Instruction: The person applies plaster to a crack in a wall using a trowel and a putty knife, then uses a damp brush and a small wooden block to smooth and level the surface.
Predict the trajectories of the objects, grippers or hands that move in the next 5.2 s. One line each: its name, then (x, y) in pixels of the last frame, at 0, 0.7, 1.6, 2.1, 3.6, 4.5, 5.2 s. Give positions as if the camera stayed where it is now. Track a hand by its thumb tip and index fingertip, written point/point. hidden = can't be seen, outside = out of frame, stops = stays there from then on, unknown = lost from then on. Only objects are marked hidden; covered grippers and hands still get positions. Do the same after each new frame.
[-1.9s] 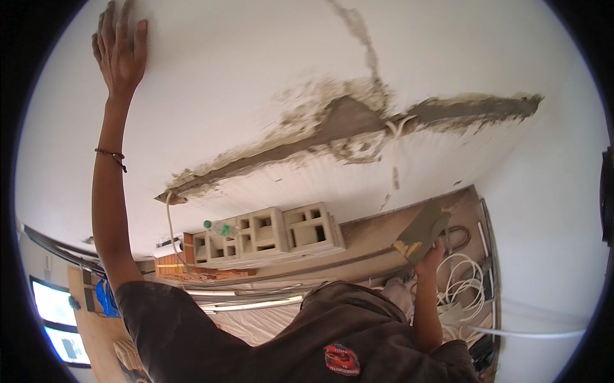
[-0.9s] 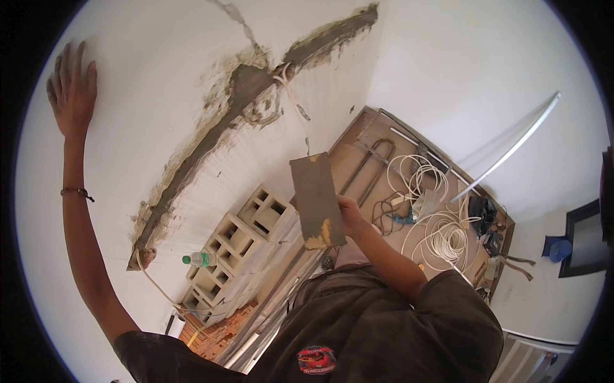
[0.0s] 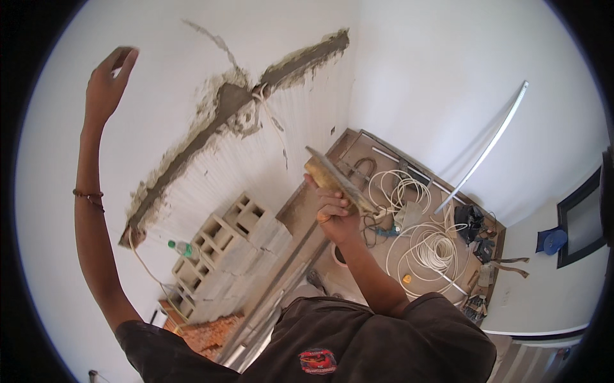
rectangular wooden plastering float: (338, 182) (323, 217) (283, 227) (267, 217) (240, 197) (294, 213) (306, 215)
right hand: (345, 183)/(309, 176) (322, 220)/(309, 203) (290, 221)/(275, 210) (279, 213)/(274, 203) (244, 194)/(243, 192) (301, 213)/(301, 208) (313, 215)/(312, 211)

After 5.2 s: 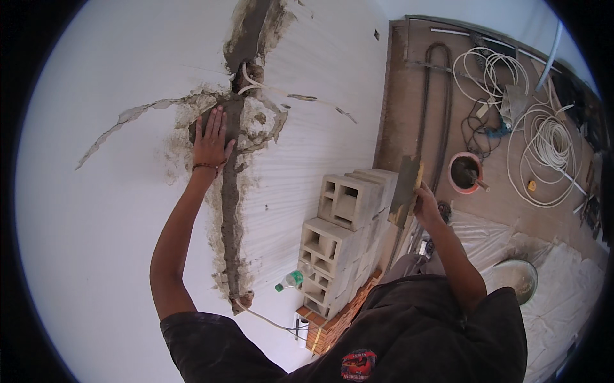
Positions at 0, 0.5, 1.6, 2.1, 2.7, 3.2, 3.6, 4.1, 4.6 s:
rectangular wooden plastering float: (407, 191) (413, 192) (424, 203) (427, 191) (442, 213) (461, 205) (454, 201) (449, 215) (427, 255)
left hand: (234, 140)/(226, 113) (244, 187)/(240, 161) (244, 196)/(236, 170) (238, 240)/(234, 218) (217, 126)/(200, 101) (263, 158)/(263, 131) (250, 117)/(238, 93) (291, 153)/(282, 134) (413, 250)/(429, 243)
right hand: (416, 188)/(411, 180) (422, 190)/(416, 180) (435, 197)/(423, 193) (442, 187)/(429, 183) (456, 211)/(445, 202) (475, 207)/(466, 194) (466, 203)/(458, 190) (465, 216)/(453, 208) (429, 273)/(423, 265)

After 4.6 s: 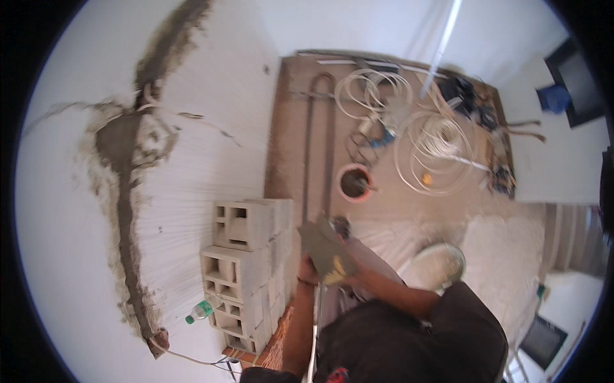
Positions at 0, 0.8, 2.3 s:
rectangular wooden plastering float: (327, 251) (329, 215) (284, 150)
left hand: (311, 249)/(326, 239) (327, 219)/(336, 214) (201, 173)/(206, 158)
right hand: (336, 266)/(327, 262) (392, 205)/(392, 206) (302, 150)/(284, 160)

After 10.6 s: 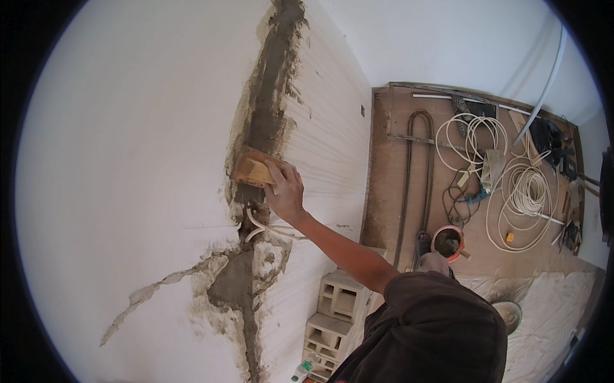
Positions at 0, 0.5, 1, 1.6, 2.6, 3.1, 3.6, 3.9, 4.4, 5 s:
rectangular wooden plastering float: (261, 169) (316, 96) (305, 143) (307, 144) (279, 171) (300, 190) (376, 296) (412, 305) (412, 295) (434, 285)
right hand: (269, 183)/(270, 160) (310, 101)/(326, 92) (317, 138)/(305, 134) (318, 140)/(304, 136) (280, 171)/(279, 159) (311, 181)/(297, 178) (388, 290)/(367, 293) (422, 305)/(411, 308) (467, 273)/(465, 272) (465, 248)/(464, 243)

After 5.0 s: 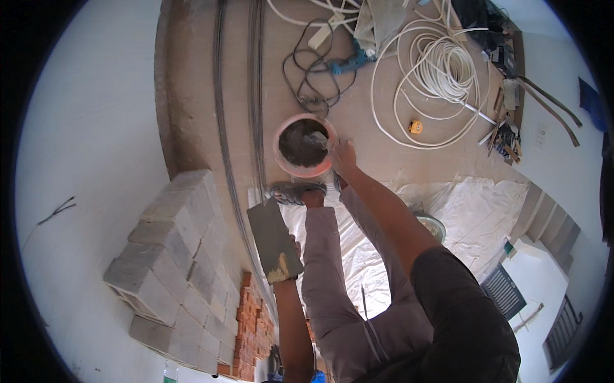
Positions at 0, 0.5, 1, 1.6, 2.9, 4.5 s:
rectangular wooden plastering float: (274, 240) (297, 193) (303, 177) (312, 188) (309, 184) (304, 186)
metal trowel with wooden handle: (323, 143) (337, 161) (333, 194) (331, 155) (333, 187) (339, 189)
left hand: (269, 239)/(277, 228) (287, 192)/(295, 184) (294, 176)/(301, 170) (319, 189)/(320, 177) (297, 181)/(306, 175) (294, 187)/(302, 178)
right hand: (336, 149)/(334, 140) (357, 188)/(363, 176) (360, 217)/(366, 203) (344, 171)/(351, 162) (349, 210)/(355, 198) (354, 218)/(360, 206)

